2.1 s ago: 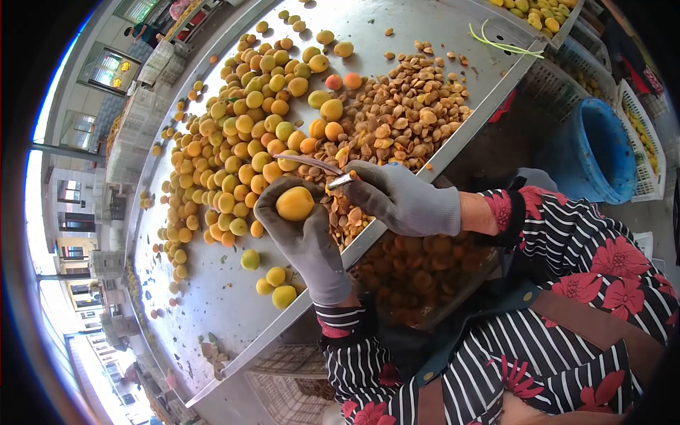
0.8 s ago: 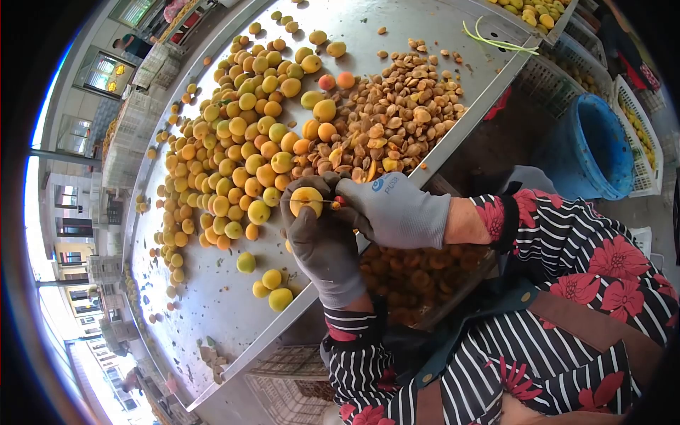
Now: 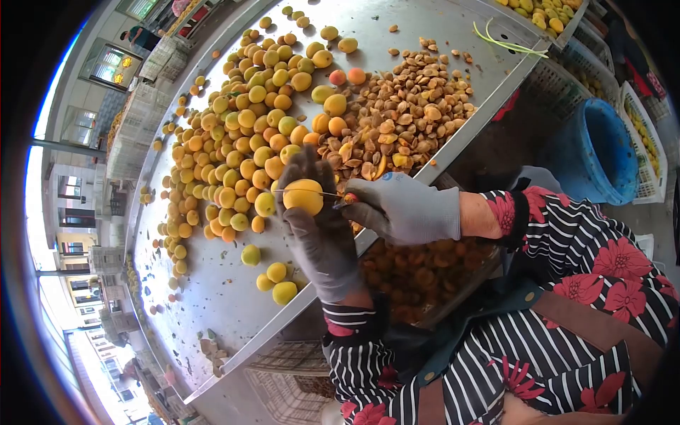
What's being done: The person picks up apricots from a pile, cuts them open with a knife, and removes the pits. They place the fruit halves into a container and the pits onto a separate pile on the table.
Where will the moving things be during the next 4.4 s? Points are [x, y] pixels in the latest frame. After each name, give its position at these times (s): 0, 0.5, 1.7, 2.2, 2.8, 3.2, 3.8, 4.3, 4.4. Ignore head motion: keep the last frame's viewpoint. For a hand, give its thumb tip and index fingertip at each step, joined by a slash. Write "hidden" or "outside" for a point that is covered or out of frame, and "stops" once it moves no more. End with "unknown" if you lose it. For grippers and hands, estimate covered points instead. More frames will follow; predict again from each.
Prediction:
curved knife with red handle: [344, 197] [346, 199] [352, 207] [357, 170] [360, 154] [353, 203] [365, 189] [358, 171] [361, 168]
large yellow apricot: [303, 197] [312, 201] [311, 210] [299, 215] [358, 191] [344, 194] [326, 198] [360, 200] [351, 191]
left hand: [296, 207]/[281, 166] [308, 200]/[273, 165] [329, 195]/[221, 193] [285, 219]/[219, 190] [366, 193]/[356, 173] [377, 195]/[361, 182] [290, 199]/[322, 181] [334, 197]/[326, 170] [350, 200]/[333, 168]
right hand: [347, 213]/[349, 200] [354, 213]/[351, 194] [360, 219]/[363, 210] [353, 196]/[354, 191] [348, 172]/[351, 171] [352, 211]/[351, 189] [359, 203]/[356, 190] [353, 193]/[360, 177] [355, 190]/[361, 173]

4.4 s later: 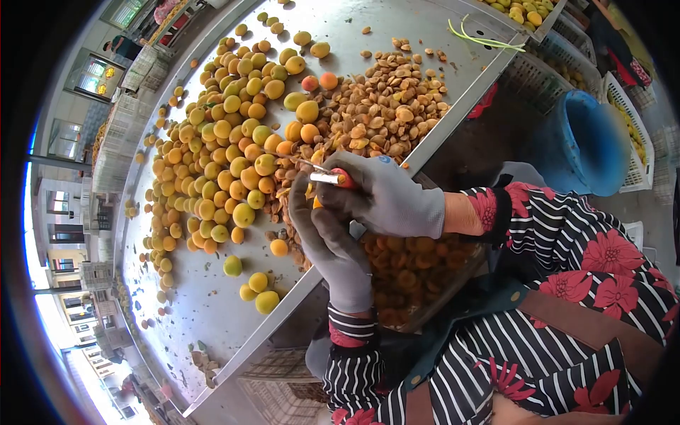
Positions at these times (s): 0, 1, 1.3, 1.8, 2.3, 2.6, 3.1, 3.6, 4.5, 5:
curved knife with red handle: [328, 176] [323, 173] [328, 155] [326, 158] [325, 162] [324, 134] [364, 73] [349, 92] [345, 84] [347, 84]
large yellow apricot: [319, 201] [332, 217] [318, 200] [320, 208] [315, 208] [311, 210] [345, 209] [340, 209] [339, 204] [339, 199]
left hand: [315, 210]/[301, 177] [316, 218]/[276, 189] [315, 212]/[296, 189] [326, 212]/[325, 200] [314, 209]/[307, 187] [301, 210]/[305, 186] [356, 210]/[348, 188] [357, 196]/[342, 182] [358, 187]/[335, 174] [352, 185]/[339, 177]
right hand: [323, 200]/[329, 182] [314, 192]/[312, 208] [313, 177]/[309, 167] [312, 178]/[313, 186] [311, 183]/[310, 186] [309, 156]/[308, 157] [347, 72]/[356, 113] [322, 100]/[319, 130] [318, 88]/[320, 116] [325, 90]/[321, 113]

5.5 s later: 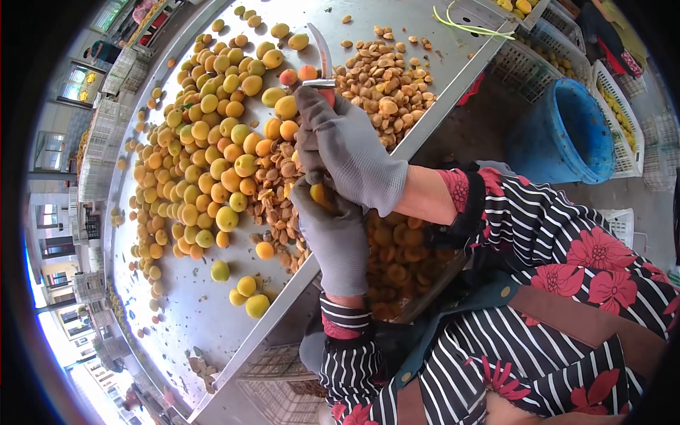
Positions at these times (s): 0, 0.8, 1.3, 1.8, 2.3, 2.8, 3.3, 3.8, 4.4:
curved knife with red handle: [324, 84] [321, 88] [333, 123] [339, 105] [322, 93] [283, 184] [281, 201] [279, 203] [285, 204]
large yellow apricot: [323, 197] [326, 197] [321, 179] hidden hidden hidden hidden hidden hidden
small orange apricot: [265, 250] [265, 250] [265, 250] [265, 250] [259, 247] [253, 244] [273, 216] stops
left hand: [336, 192]/[316, 176] [345, 182]/[334, 174] [325, 181]/[327, 171] [296, 175]/[296, 184] [294, 232]/[269, 225] [241, 235]/[251, 234] [242, 224]/[267, 193] [242, 226]/[271, 197] [250, 226]/[281, 208]
right hand: [297, 90]/[306, 119] [293, 85]/[315, 122] [335, 64]/[328, 96] [335, 55]/[307, 81] [314, 91]/[314, 119] [288, 200]/[301, 203] [283, 217]/[286, 222] [284, 218]/[277, 212] [289, 219]/[298, 205]

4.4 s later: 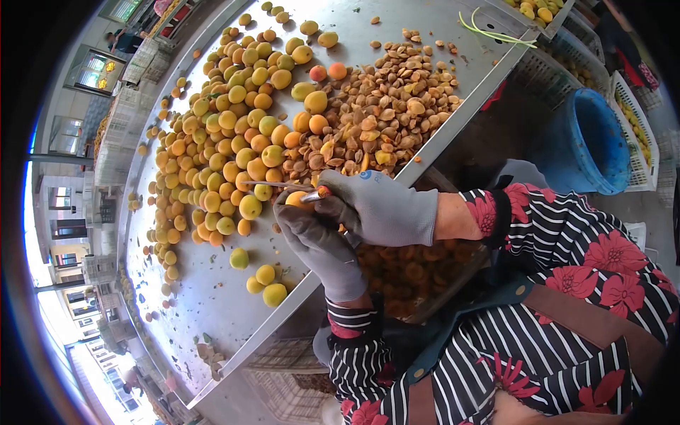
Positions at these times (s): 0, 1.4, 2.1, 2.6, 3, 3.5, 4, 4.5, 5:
curved knife with red handle: [316, 192] [320, 199] [323, 200] [324, 204] [328, 198] [333, 202] [334, 204] [339, 208] [347, 207]
small orange apricot: [300, 202] [286, 201] [289, 200] [284, 205] [288, 199] [289, 206] [294, 206] [283, 213] [295, 215]
left hand: [280, 211]/[311, 197] [257, 205]/[307, 178] [267, 207]/[268, 167] [267, 210]/[251, 169] [269, 207]/[273, 159] [275, 208]/[270, 172] [284, 208]/[265, 168] [287, 204]/[236, 184] [319, 204]/[231, 181]
right hand: [319, 207]/[328, 195] [327, 211]/[336, 200] [335, 212]/[339, 200] [329, 216]/[340, 213] [334, 213]/[336, 205] [339, 214]/[348, 204] [342, 217]/[343, 197] [348, 218]/[357, 203] [359, 218]/[370, 205]

